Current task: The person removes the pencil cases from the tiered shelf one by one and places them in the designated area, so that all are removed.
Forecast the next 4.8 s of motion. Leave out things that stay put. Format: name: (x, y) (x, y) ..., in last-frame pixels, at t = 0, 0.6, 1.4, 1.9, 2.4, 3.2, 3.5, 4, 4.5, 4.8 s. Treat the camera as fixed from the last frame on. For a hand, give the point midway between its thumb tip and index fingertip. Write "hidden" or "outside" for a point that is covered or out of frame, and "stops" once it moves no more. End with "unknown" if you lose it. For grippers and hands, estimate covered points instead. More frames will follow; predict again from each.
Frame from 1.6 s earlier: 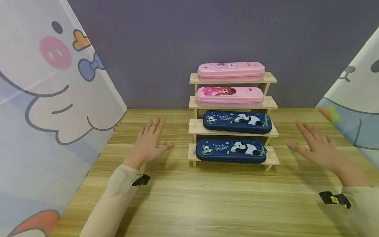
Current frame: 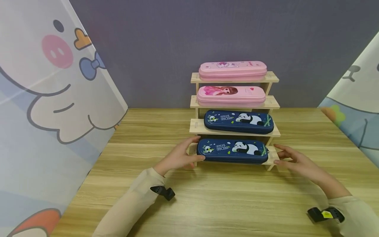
dark blue panda pencil case: (233, 150) (233, 151) (228, 151) (216, 150) (198, 148) (168, 139) (155, 134) (138, 127) (127, 125) (122, 124)
left hand: (203, 148) (206, 150) (202, 152) (185, 153) (166, 156) (136, 154) (125, 150) (111, 144) (101, 142) (100, 140)

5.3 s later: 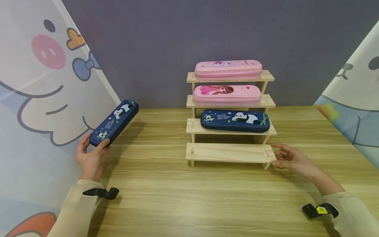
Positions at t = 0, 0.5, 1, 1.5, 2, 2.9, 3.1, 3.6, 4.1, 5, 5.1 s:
dark blue panda pencil case: (114, 124) (113, 126) (115, 131) stops
left hand: (94, 138) (96, 137) (99, 139) (101, 145) (98, 145) (107, 127) (119, 124) (147, 119) (177, 118) (202, 118) (203, 118)

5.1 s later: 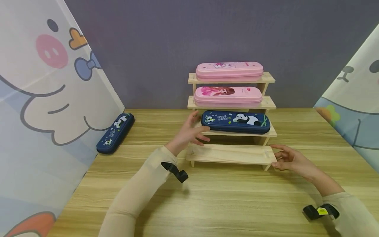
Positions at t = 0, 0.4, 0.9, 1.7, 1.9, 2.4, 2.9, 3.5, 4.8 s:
dark blue panda pencil case: (236, 121) (236, 121) (241, 124) (239, 126) (236, 127) (219, 130) (200, 131) (176, 127) (138, 124)
left hand: (204, 119) (208, 121) (214, 125) (214, 129) (210, 130) (192, 134) (172, 137) (147, 137) (114, 138)

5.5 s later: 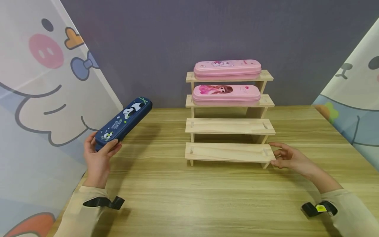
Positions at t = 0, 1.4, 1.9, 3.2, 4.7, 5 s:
dark blue panda pencil case: (124, 122) (127, 133) stops
left hand: (102, 137) (111, 144) (111, 145) (112, 153) (104, 142) (114, 133)

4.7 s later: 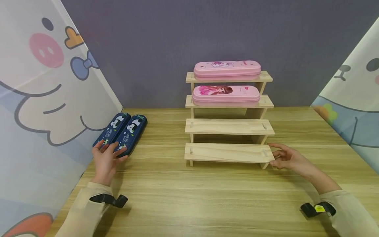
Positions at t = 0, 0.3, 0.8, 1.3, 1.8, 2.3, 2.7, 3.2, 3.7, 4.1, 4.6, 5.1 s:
pink pencil case with girl picture: (226, 94) (226, 94) (226, 94) (226, 94) (226, 94) (226, 94) (226, 94) (226, 94) (229, 97) (233, 99) (233, 99) (226, 99)
left hand: (104, 142) (114, 133) (136, 122) (154, 110) (171, 102) (187, 96) (193, 91) (198, 89) (202, 94) (208, 97) (209, 98) (203, 100)

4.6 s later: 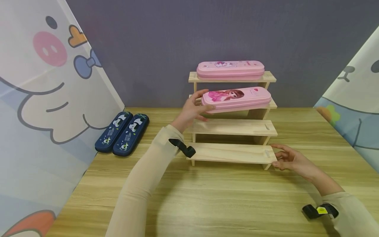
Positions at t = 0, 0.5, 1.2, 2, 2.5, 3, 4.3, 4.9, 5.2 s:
pink pencil case with girl picture: (236, 99) (229, 99) (213, 105) (187, 106) (169, 107) (159, 109) (149, 127) (146, 134) (144, 134)
left hand: (212, 97) (206, 100) (189, 110) (164, 116) (147, 120) (138, 124) (133, 140) (132, 145) (132, 147)

